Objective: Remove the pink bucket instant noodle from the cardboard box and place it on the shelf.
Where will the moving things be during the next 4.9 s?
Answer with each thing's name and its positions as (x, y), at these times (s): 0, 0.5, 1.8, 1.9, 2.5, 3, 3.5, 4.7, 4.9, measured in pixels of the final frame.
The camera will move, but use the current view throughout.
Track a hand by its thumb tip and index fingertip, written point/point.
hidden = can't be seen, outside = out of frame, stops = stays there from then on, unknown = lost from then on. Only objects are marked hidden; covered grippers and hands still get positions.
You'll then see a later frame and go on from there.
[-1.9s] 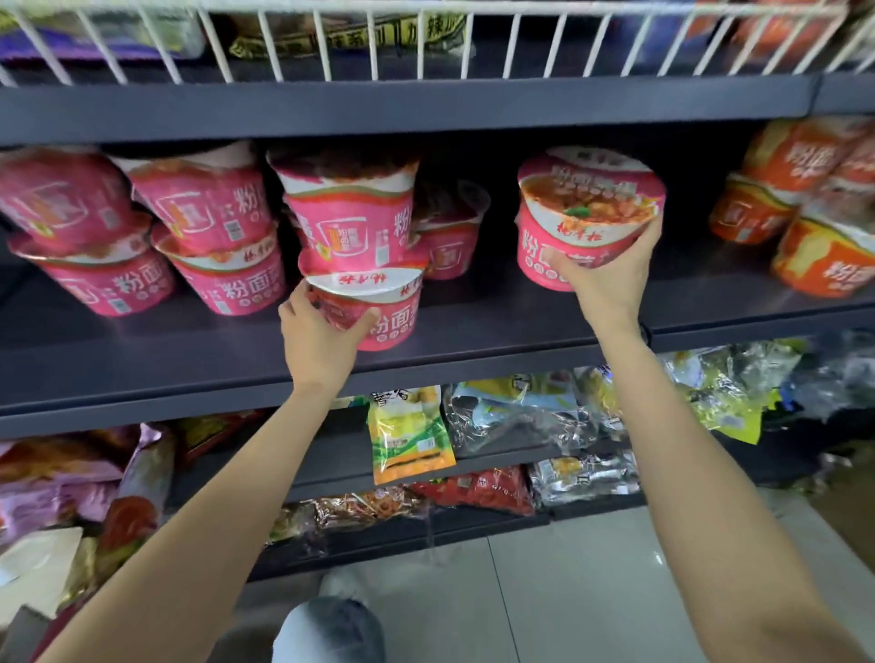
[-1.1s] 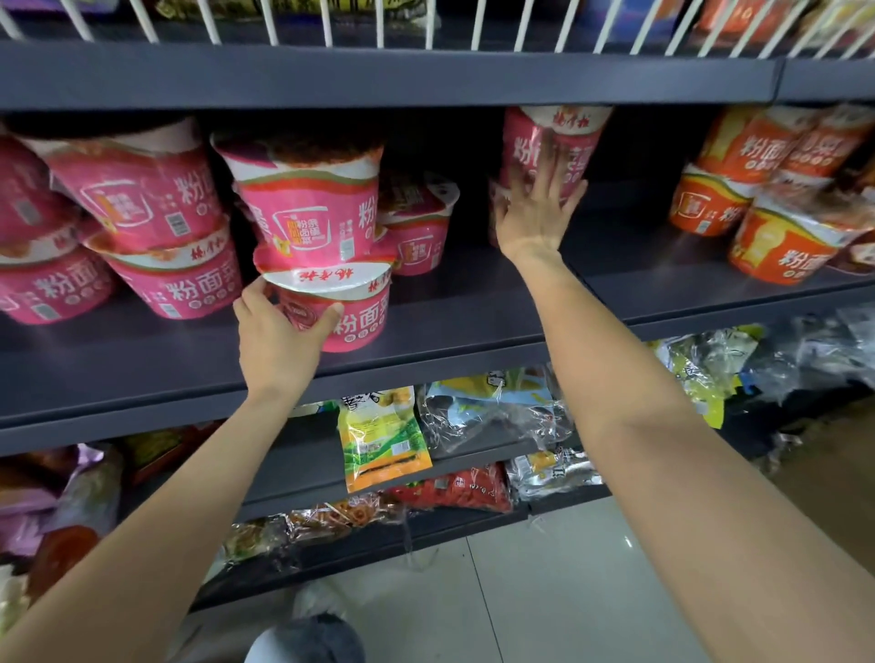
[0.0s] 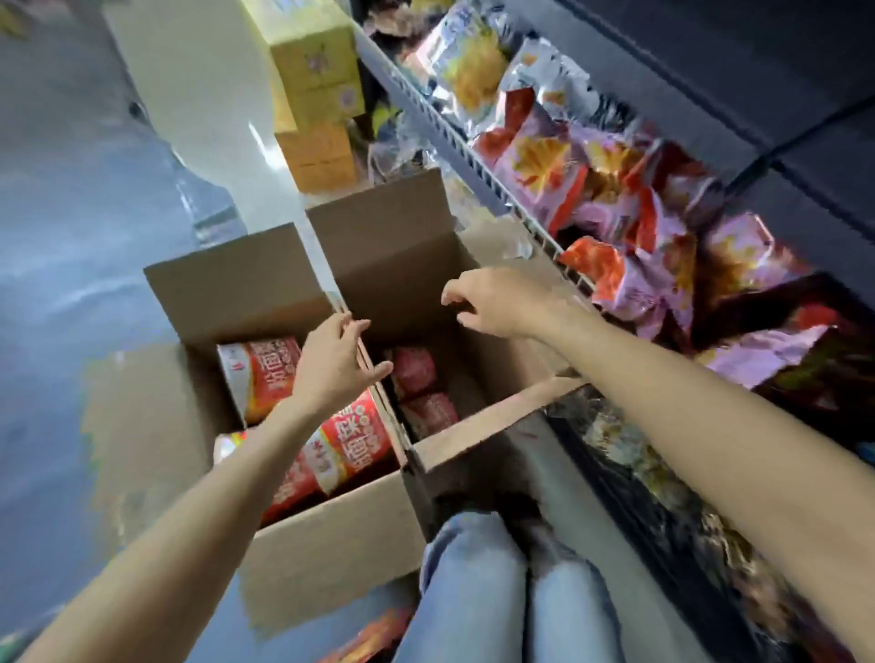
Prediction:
pink instant noodle bucket: (412, 370) (412, 364) (559, 315) (691, 344) hidden hidden hidden hidden hidden
left hand: (391, 361)/(364, 317) (370, 334)/(344, 303) (472, 286)/(494, 290) (602, 318)/(623, 321) unknown
right hand: (459, 309)/(443, 297) (415, 372)/(397, 342) (526, 398)/(633, 296) (629, 461)/(783, 352) unknown

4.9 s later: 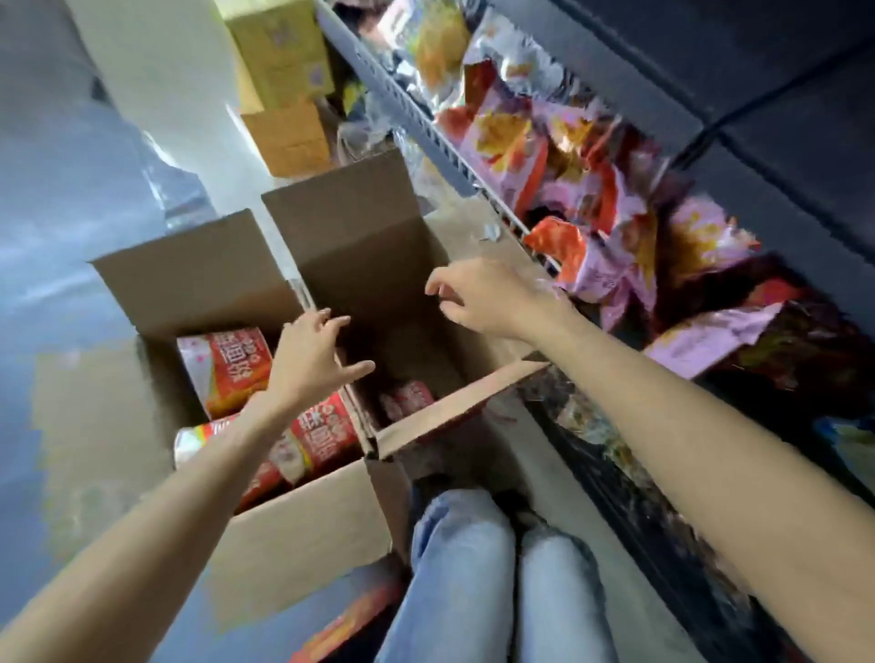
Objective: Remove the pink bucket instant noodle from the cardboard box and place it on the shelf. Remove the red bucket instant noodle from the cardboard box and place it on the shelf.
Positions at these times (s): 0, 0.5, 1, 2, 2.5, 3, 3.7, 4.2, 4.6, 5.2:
red instant noodle bucket: (317, 437) (317, 437) (317, 437) (317, 437) (317, 437) (317, 437) (317, 437) (317, 437) (297, 427) (289, 356)
red instant noodle bucket: (219, 454) (219, 454) (219, 454) (219, 454) (219, 454) (219, 454) (219, 454) (219, 454) (236, 453) (262, 444)
left hand: (368, 363)/(343, 320) (344, 344)/(318, 311) (347, 342)/(320, 308) unknown
right hand: (444, 299)/(428, 289) (406, 386)/(386, 372) (417, 388)/(379, 355) unknown

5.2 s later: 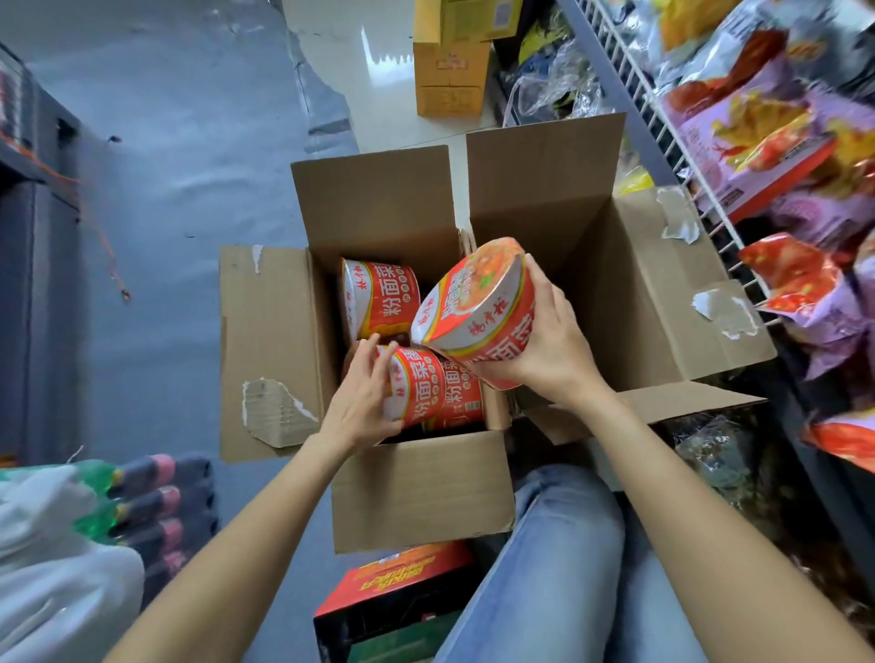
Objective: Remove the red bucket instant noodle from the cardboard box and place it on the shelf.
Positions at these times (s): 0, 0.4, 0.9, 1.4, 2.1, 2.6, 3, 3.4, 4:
red instant noodle bucket: (479, 312) (488, 313) (503, 316) (547, 296) outside outside outside stops
red instant noodle bucket: (403, 385) (396, 383) (435, 384) (394, 333) outside outside outside outside outside
left hand: (408, 424)/(389, 342) (420, 380)/(389, 349) (421, 378)/(409, 363) (355, 339)/(348, 320) outside outside outside outside outside
right hand: (465, 359)/(525, 252) (470, 353)/(540, 262) (488, 355)/(554, 265) (546, 358)/(634, 249) unknown

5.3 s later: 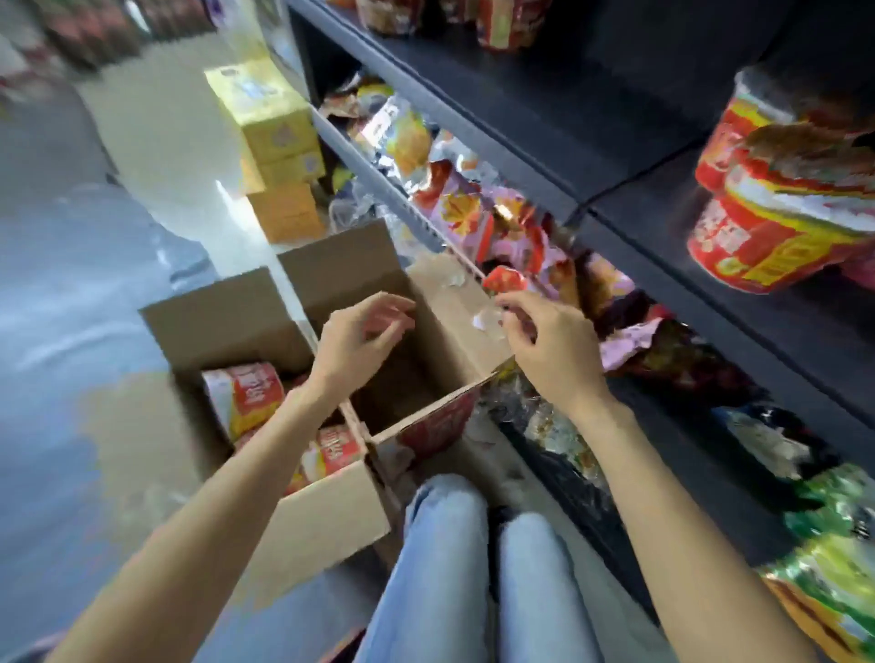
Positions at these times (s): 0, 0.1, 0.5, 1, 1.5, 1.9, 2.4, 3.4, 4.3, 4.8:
red instant noodle bucket: (332, 451) (332, 451) (332, 451) (336, 450) (306, 437) (281, 452) (264, 361) (342, 308) outside outside
red instant noodle bucket: (245, 398) (245, 398) (247, 386) (254, 387) (252, 384) (252, 382) (252, 388) (242, 376) (634, 94) (687, 128)
left hand: (403, 319)/(413, 306) (327, 364)/(333, 352) (254, 411)/(204, 396) (260, 423)/(242, 368) (252, 415)/(211, 375) (254, 399)/(217, 379) (234, 404)/(225, 407) (239, 383)/(235, 396) (610, 110)/(568, 94) (664, 123)/(607, 115)
right hand: (507, 313)/(492, 302) (427, 336)/(411, 329) (293, 412)/(283, 383) (345, 475)/(315, 429) (312, 451)/(288, 404) (277, 481)/(278, 411) (265, 405)/(266, 320) (321, 324)/(391, 267) outside outside

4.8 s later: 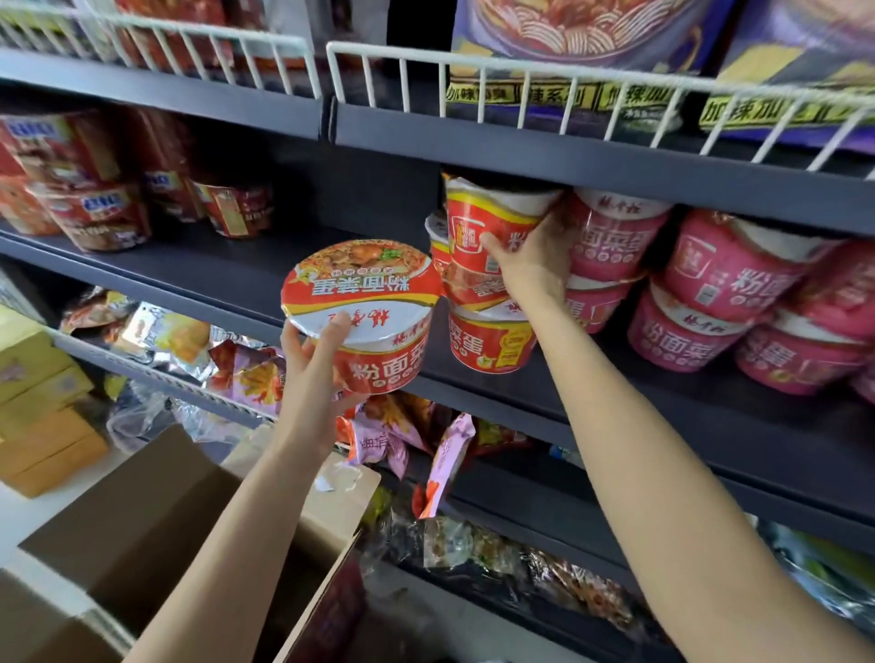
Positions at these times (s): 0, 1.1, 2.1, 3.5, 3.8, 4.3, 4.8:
red instant noodle bucket: (495, 230) hidden (451, 200) stops
red instant noodle bucket: (364, 312) (501, 247) hidden hidden hidden hidden (519, 241)
red instant noodle bucket: outside outside outside outside outside (239, 513) (354, 283)
red instant noodle bucket: outside outside outside outside outside outside (217, 344)
left hand: (346, 313)/(314, 301) (477, 295)/(427, 225) (116, 635)/(128, 609) outside outside outside (203, 408)/(208, 321)
right hand: (485, 228)/(559, 206) (512, 296)/(576, 218) (256, 552)/(232, 552) outside outside (211, 597)/(293, 446) (318, 308)/(405, 263)

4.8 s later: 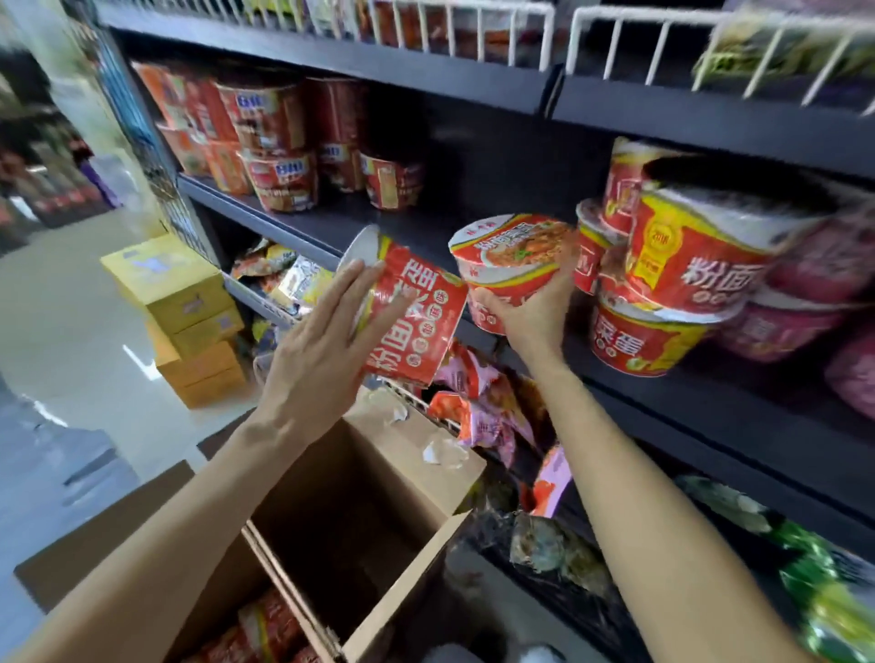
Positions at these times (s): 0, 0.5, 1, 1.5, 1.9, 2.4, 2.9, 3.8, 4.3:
red instant noodle bucket: (513, 268) (548, 241) (548, 241) (499, 264) (510, 251) stops
red instant noodle bucket: (401, 309) (470, 288) (545, 184) (521, 180) stops
red instant noodle bucket: outside outside outside outside outside outside outside (197, 550) (384, 361)
left hand: (369, 366)/(395, 286) (406, 303)/(486, 280) (487, 239)/(475, 212) (517, 241)/(489, 199) (446, 259)/(435, 220) (154, 615)/(158, 594) outside (131, 614)/(153, 596) (327, 370)/(334, 344)
right hand: (476, 288)/(567, 253) (437, 356)/(523, 217) (502, 225)/(611, 187) (497, 253)/(558, 205) (486, 299)/(493, 257) (244, 581)/(230, 576) outside (206, 611)/(232, 488) (370, 427)/(444, 334)

